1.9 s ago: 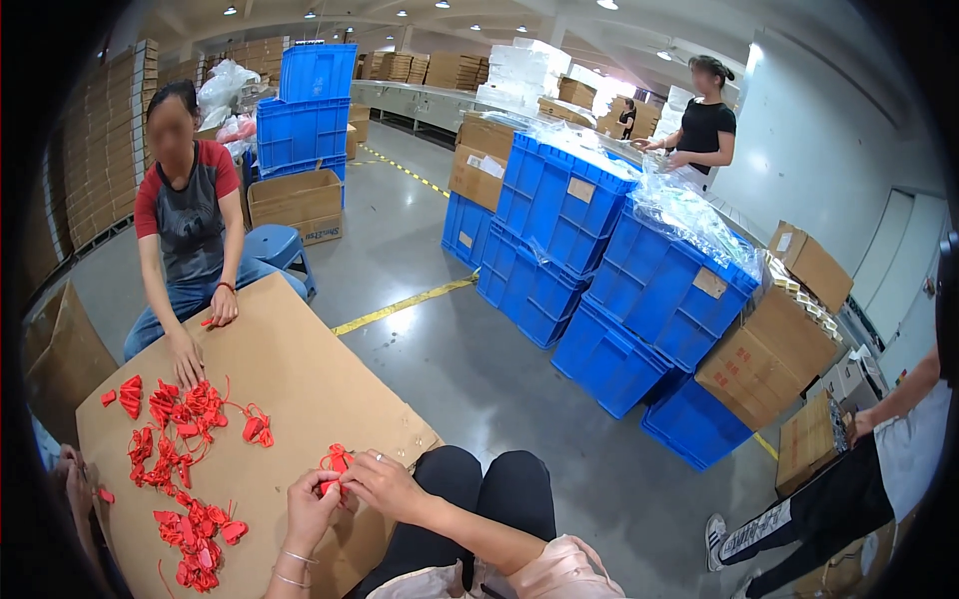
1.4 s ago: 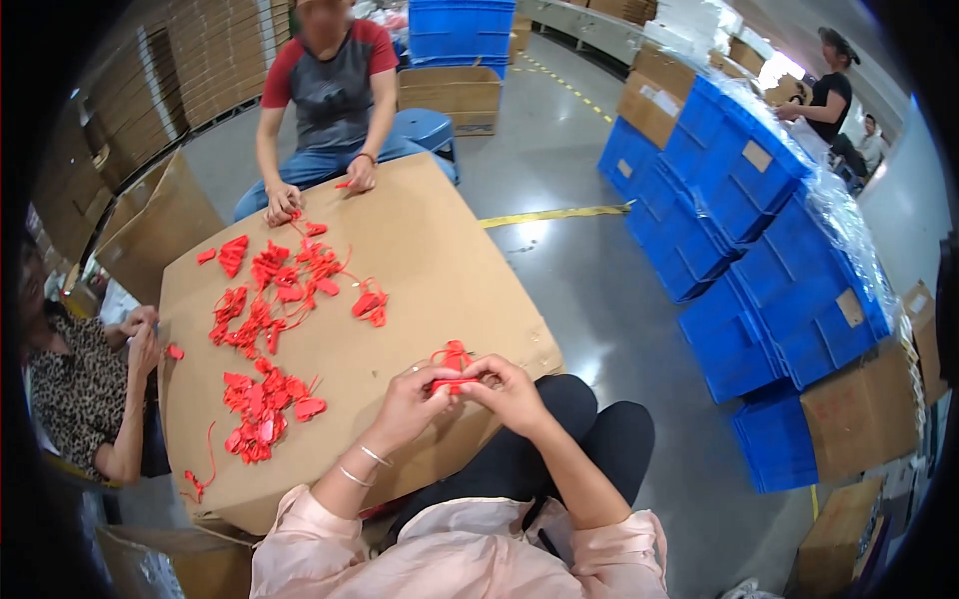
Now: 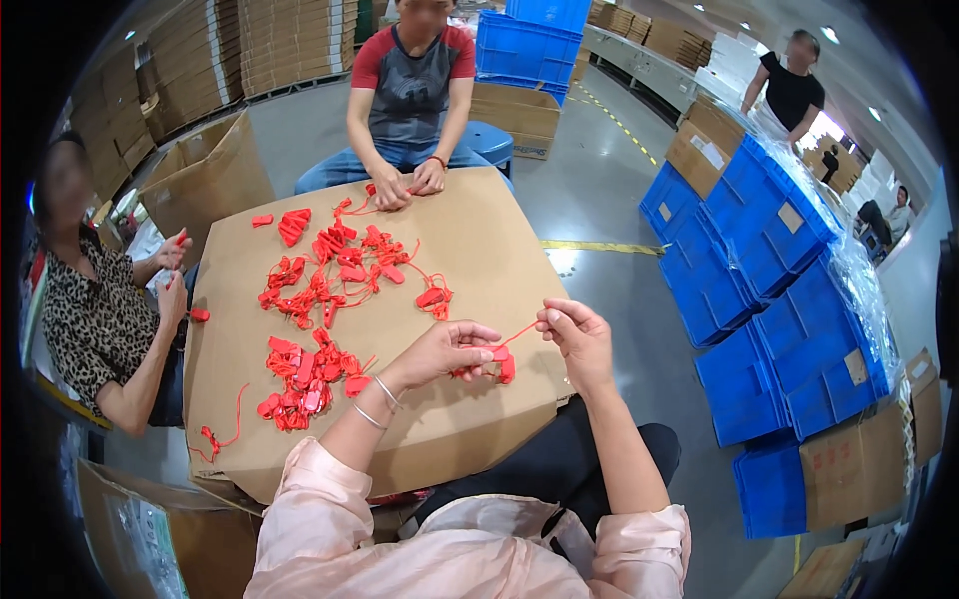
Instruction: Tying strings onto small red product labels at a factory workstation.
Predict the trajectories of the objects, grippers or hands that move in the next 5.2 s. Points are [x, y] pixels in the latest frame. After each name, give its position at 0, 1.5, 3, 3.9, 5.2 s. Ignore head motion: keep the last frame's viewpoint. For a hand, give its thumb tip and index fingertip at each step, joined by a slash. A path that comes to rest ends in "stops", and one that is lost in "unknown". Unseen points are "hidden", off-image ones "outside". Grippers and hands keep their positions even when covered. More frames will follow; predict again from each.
red label with string bundle: [499, 364] [497, 349] [509, 359] [507, 366] [521, 384]
left hand: [489, 351]/[497, 340] [493, 328]/[489, 338] [505, 345]/[508, 345] [508, 351]/[510, 351] [520, 364]/[518, 372]
right hand: [553, 312]/[546, 303] [517, 372]/[515, 371] [529, 345]/[533, 338] [524, 352]/[523, 348] [523, 348]/[517, 346]

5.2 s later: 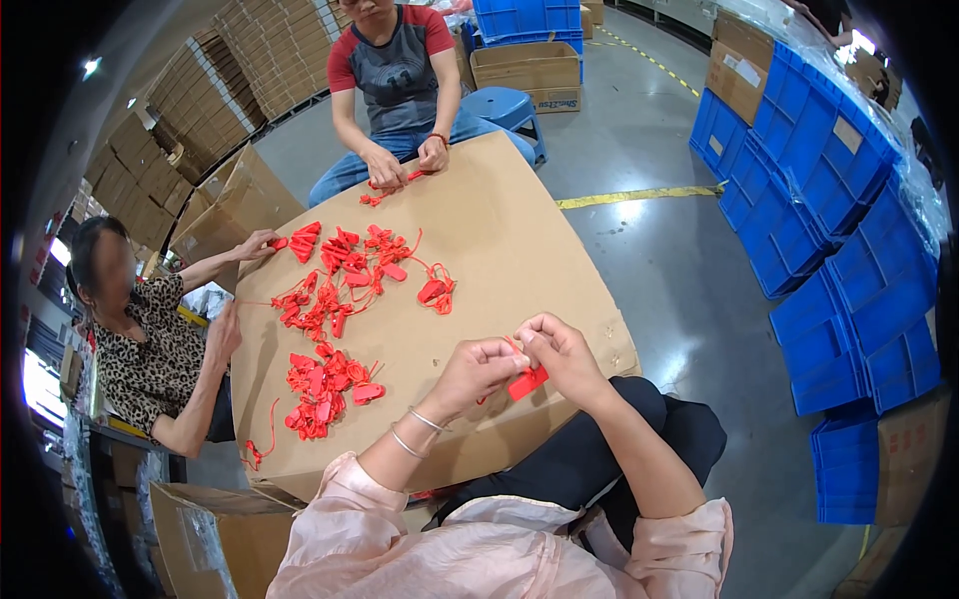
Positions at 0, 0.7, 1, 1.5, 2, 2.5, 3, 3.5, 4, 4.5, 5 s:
red label with string bundle: [524, 380] [498, 373] [502, 374] [505, 369] [519, 353] [516, 349] [527, 342] [501, 337] [504, 375] [497, 394] [374, 374]
left hand: [522, 356]/[523, 366] [493, 368]/[491, 381] [498, 365]/[501, 374] [489, 364]/[489, 368] [497, 336]/[503, 334] [507, 340]/[508, 334] [498, 327]/[496, 313] [487, 327]/[486, 325] [496, 374]/[494, 375] [494, 393]/[493, 393] [372, 378]/[366, 369]
right hand: [522, 338]/[518, 336] [514, 377]/[507, 370] [521, 379]/[513, 371] [524, 378]/[519, 368] [549, 333]/[538, 330] [535, 339]/[530, 324] [534, 338]/[530, 321] [533, 375]/[525, 356] [520, 348]/[524, 358] [508, 373]/[517, 382] [482, 405]/[482, 406]

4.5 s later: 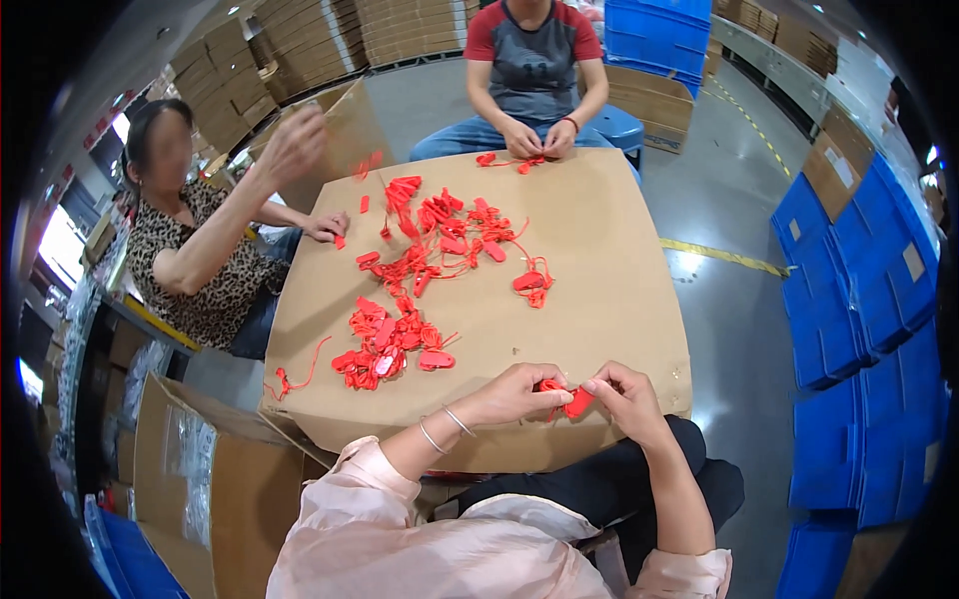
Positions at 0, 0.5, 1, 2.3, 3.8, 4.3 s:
red label with string bundle: [569, 398] [452, 343] [429, 354] hidden hidden hidden
small bundle of red strings and tags: [532, 283] [532, 283] [532, 283] [578, 312] [584, 314] [597, 322]
stack of red labels: [439, 210] [439, 210] [439, 210] [457, 192] [487, 341] [487, 341]
left hand: [569, 397]/[564, 396] [448, 346]/[445, 336] [436, 356]/[427, 336] [451, 208]/[450, 188] [454, 270]/[443, 238] [482, 287]/[483, 268]
right hand: [589, 382]/[591, 392] [549, 404]/[546, 405] [540, 350]/[539, 333] [586, 327]/[581, 307] [588, 334]/[582, 321] [603, 311]/[607, 306]

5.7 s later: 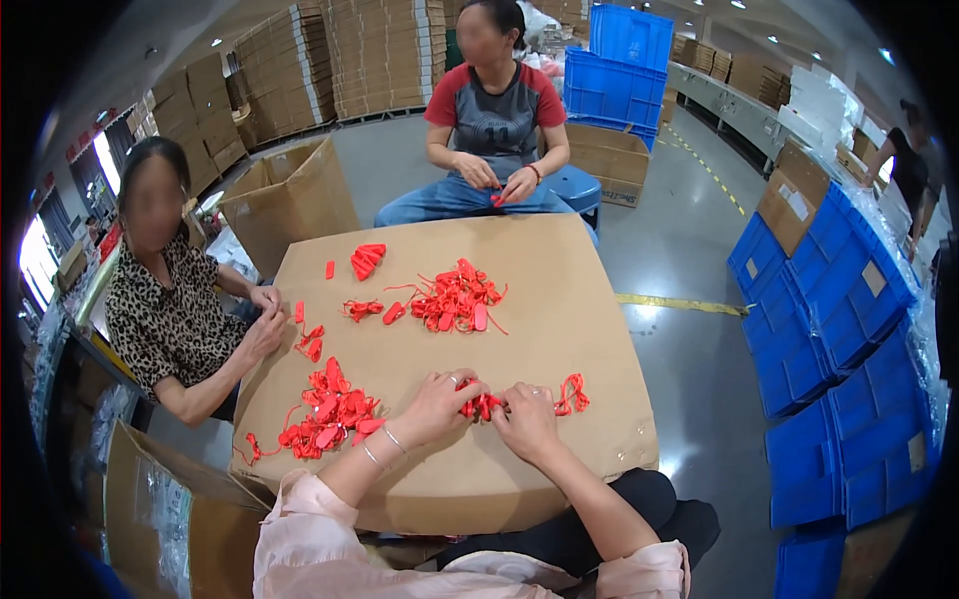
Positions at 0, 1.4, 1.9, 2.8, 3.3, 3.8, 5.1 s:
small bundle of red strings and tags: [571, 395] [571, 395] [571, 395] [565, 395] [524, 404] [533, 434] [512, 459]
stack of red labels: [482, 406] [452, 375] stops
single red label: hidden [493, 423] [496, 429] [497, 429] [491, 398] [533, 407] [547, 441]
left hand: [470, 414]/[486, 391] [482, 424]/[491, 418] [487, 427]/[495, 419] [501, 432]/[509, 420] [497, 408]/[504, 390] [536, 390]/[546, 396] [537, 427]/[540, 432]
right hand: [498, 408]/[503, 404] [524, 417]/[521, 410] [518, 426]/[518, 421] [511, 433]/[513, 428] [507, 440]/[509, 431] [586, 383]/[574, 384] [562, 400]/[556, 399]

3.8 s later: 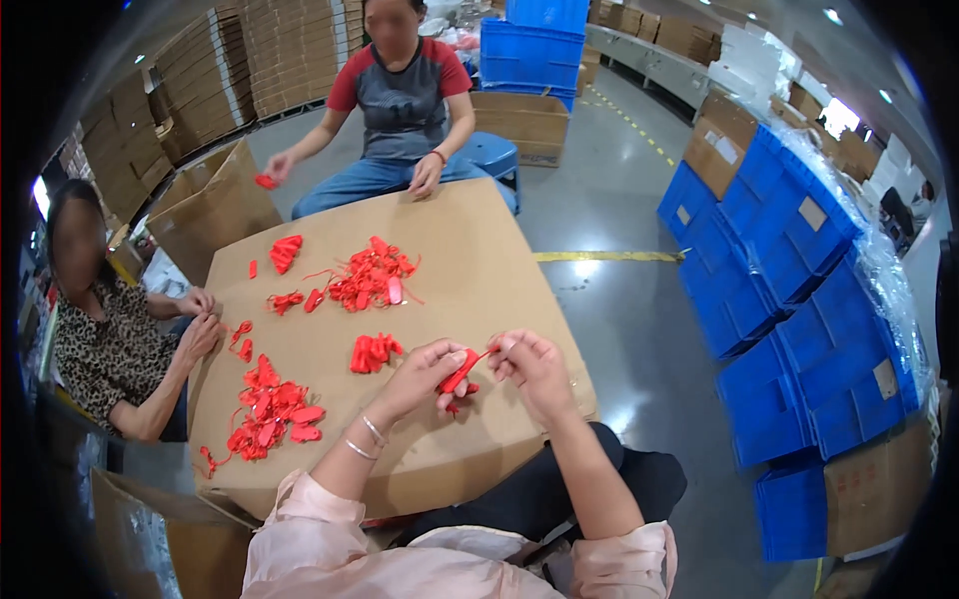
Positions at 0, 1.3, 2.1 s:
small bundle of red strings and tags: [462, 398] [445, 426] [460, 392]
single red label: [458, 371] [479, 404] [470, 351]
left hand: [458, 354]/[471, 359] [467, 392]/[471, 396] [454, 353]/[460, 358]
right hand: [507, 340]/[495, 343] [486, 361]/[481, 361] [479, 366]/[480, 359]

